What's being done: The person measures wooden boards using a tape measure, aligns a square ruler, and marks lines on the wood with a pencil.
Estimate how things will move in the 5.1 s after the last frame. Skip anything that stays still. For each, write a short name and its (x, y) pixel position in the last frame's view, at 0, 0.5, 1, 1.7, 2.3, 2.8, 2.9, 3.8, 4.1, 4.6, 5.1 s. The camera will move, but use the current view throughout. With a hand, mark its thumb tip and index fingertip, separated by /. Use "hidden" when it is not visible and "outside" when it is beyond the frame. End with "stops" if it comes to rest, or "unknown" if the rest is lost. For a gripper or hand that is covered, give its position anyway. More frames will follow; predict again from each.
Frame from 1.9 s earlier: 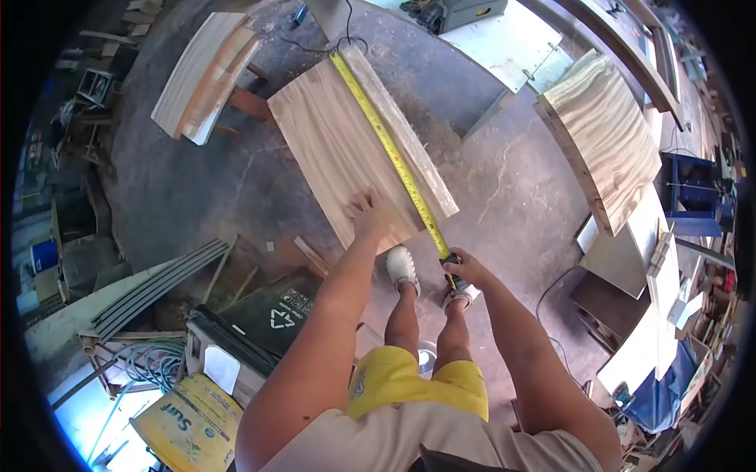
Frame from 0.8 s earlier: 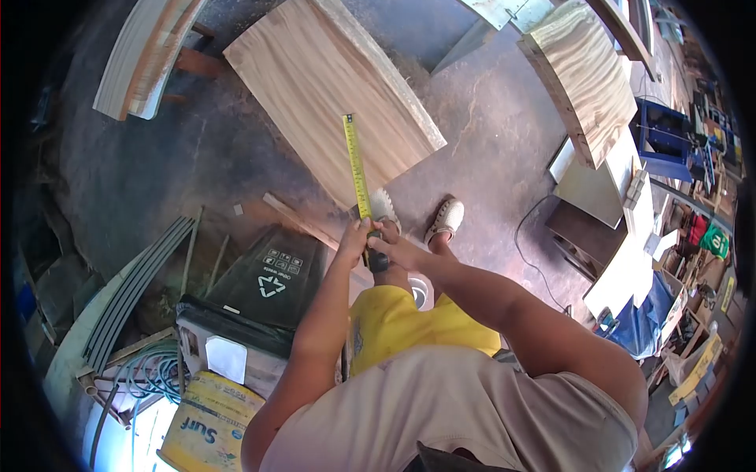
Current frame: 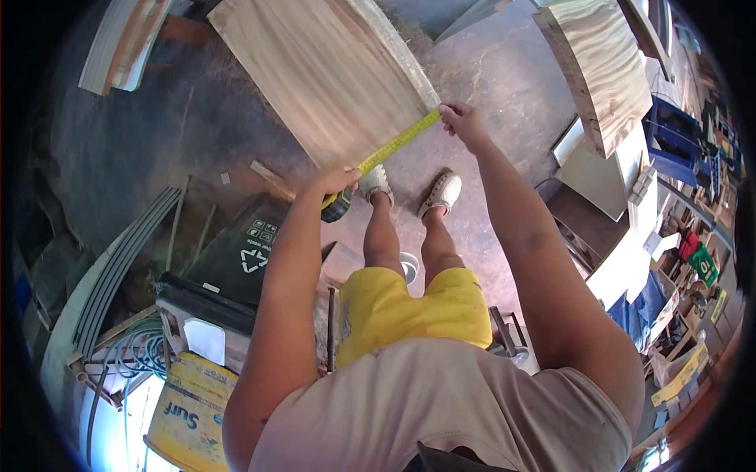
yellow and black tape measure: (337, 204) (303, 214) (306, 212) (307, 212) (308, 212) (310, 211) (310, 214) (382, 309) (390, 329) (347, 338) (316, 325)
left hand: (358, 173)/(353, 187) (319, 191)/(316, 195) (326, 185)/(325, 189) (325, 185)/(324, 187) (325, 184)/(323, 188) (326, 188)/(320, 190) (328, 191)/(323, 195) (409, 284)/(397, 278) (393, 306)/(384, 298) (336, 322)/(335, 316) (302, 305)/(306, 301)
right hand: (441, 107)/(439, 108) (447, 110)/(446, 109) (442, 109)/(443, 111) (443, 110)/(445, 115) (443, 110)/(442, 113) (444, 113)/(444, 113) (449, 113)/(449, 113) (550, 188)/(547, 175) (571, 145)/(568, 133) (493, 210)/(479, 179) (381, 284)/(367, 253)

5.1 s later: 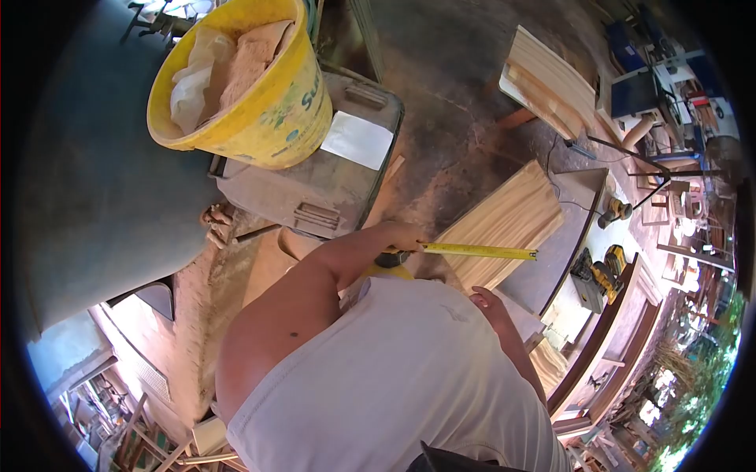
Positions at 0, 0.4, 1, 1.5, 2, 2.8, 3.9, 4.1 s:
yellow and black tape measure: (391, 256) (389, 270) (402, 298) (401, 289) (403, 291) (426, 288) (422, 286) (427, 275)
left hand: (422, 251)/(415, 251) (411, 260)/(403, 255) (416, 282)/(410, 277) (418, 272)/(410, 268) (424, 278)/(415, 273) (447, 287)/(440, 284) (445, 283)/(440, 279) (448, 276)/(445, 272)
right hand: (472, 301)/(474, 290) (497, 302)/(496, 295) (532, 303)/(530, 303) (526, 311)/(522, 311) (523, 312)/(521, 311) (531, 297)/(534, 288) (527, 296)/(527, 294) (515, 307)/(514, 306)

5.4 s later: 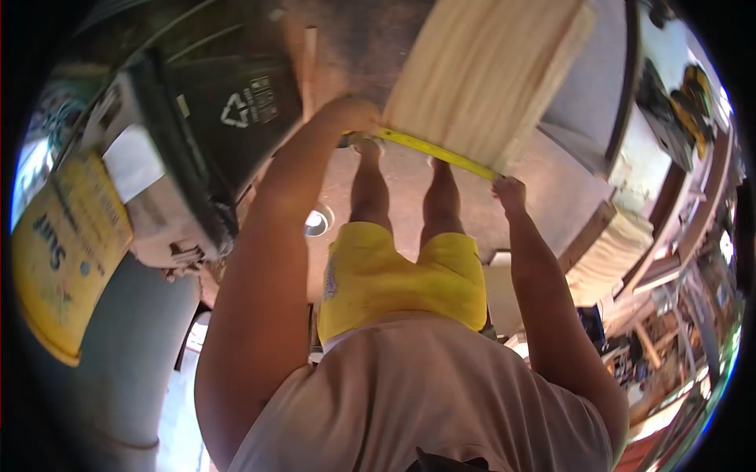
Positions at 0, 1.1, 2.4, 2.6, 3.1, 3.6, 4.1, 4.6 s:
yellow and black tape measure: (348, 138) (343, 131) (349, 135) (355, 134) (355, 135) (368, 148) (387, 158) (383, 172)
left hand: (374, 133)/(374, 127) (370, 121)/(374, 122) (374, 119)/(369, 121) (380, 122)/(373, 124) (383, 123)/(376, 124) (399, 138)/(393, 137) (413, 142)/(408, 139) (423, 162)/(413, 162)
right hand: (496, 178)/(496, 186) (495, 175)/(495, 184) (491, 179)/(495, 186) (494, 182)/(495, 185) (496, 182)/(496, 184) (512, 179)/(510, 181) (526, 173)/(526, 177) (531, 172)/(530, 175)

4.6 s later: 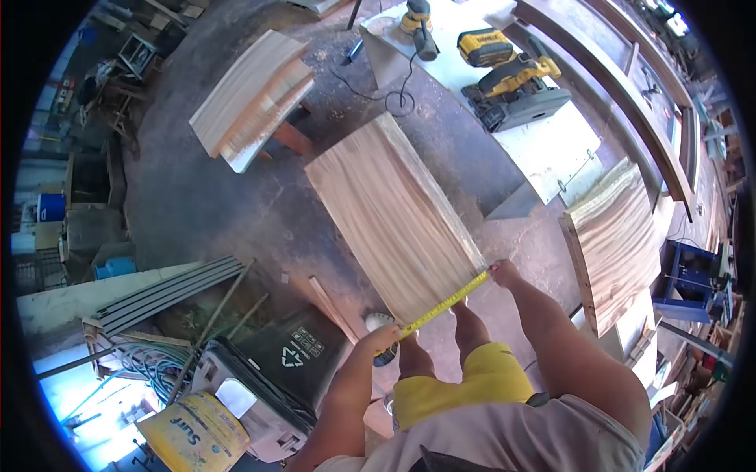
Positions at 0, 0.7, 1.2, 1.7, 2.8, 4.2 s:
yellow and black tape measure: (384, 353) (390, 354) (372, 359) (328, 394) (468, 438) (360, 418)
left hand: (402, 332)/(400, 335) (409, 336)/(403, 342) (402, 348)/(394, 348) (351, 386)/(347, 381) (495, 419)/(484, 419) (361, 408)/(360, 403)
right hand: (487, 270)/(491, 270) (500, 280)/(502, 277) (519, 386)/(527, 384) (533, 419)/(543, 409) (580, 410)/(578, 410) (531, 363)/(536, 351)

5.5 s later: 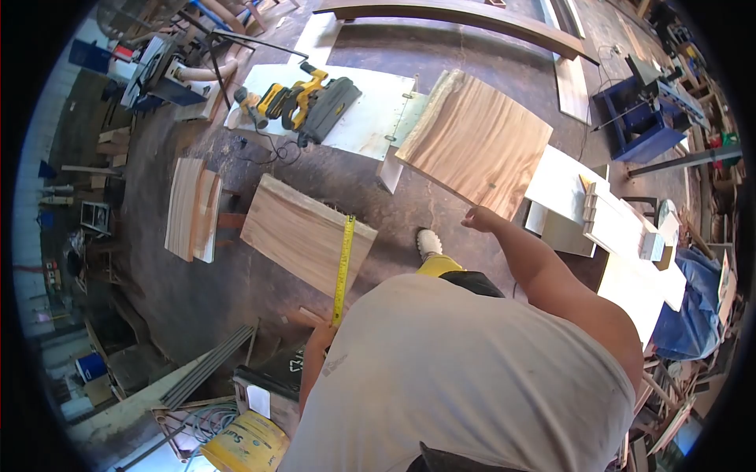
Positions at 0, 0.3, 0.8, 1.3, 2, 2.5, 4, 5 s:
yellow and black tape measure: hidden hidden hidden hidden (337, 361) (320, 366) (325, 315) (354, 251)
yellow DeWalt track saw: (310, 104) (310, 104) (310, 104) (310, 104) (310, 104) (310, 104) (314, 106) (352, 104)
right hand: (462, 225)/(469, 219) (475, 220)/(481, 217) (497, 236)/(503, 239) (505, 244)/(508, 245) (447, 201)/(454, 200) (382, 232)/(393, 226) (308, 96)/(298, 95) (379, 199)/(377, 201)

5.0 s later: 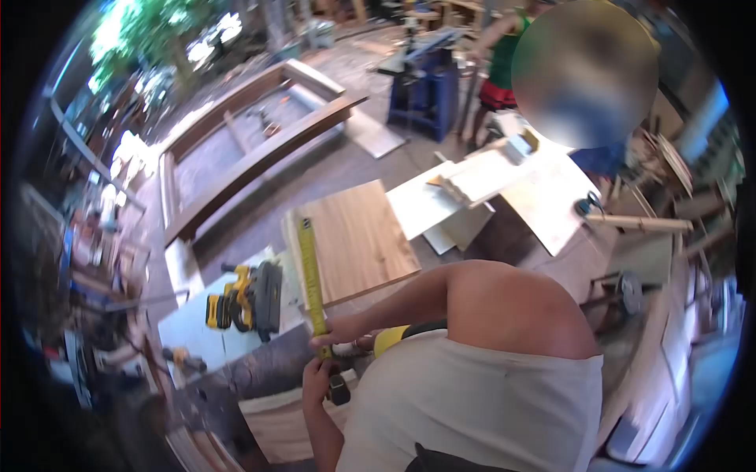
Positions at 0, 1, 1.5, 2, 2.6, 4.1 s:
yellow and black tape measure: (338, 387) (511, 143) (513, 108) hidden hidden hidden
pencil: hidden hidden hidden hidden (218, 343) (217, 280)
left hand: (328, 360)/(335, 366) (499, 126)/(486, 132) (408, 309)/(390, 317) (361, 342)/(351, 349) (232, 347)/(227, 349) (219, 288)/(222, 291)
right hand: (314, 340)/(316, 343) (513, 141)/(509, 140) (504, 107)/(512, 111) (441, 204)/(433, 195) (319, 289)/(310, 261) (324, 276)/(318, 256)

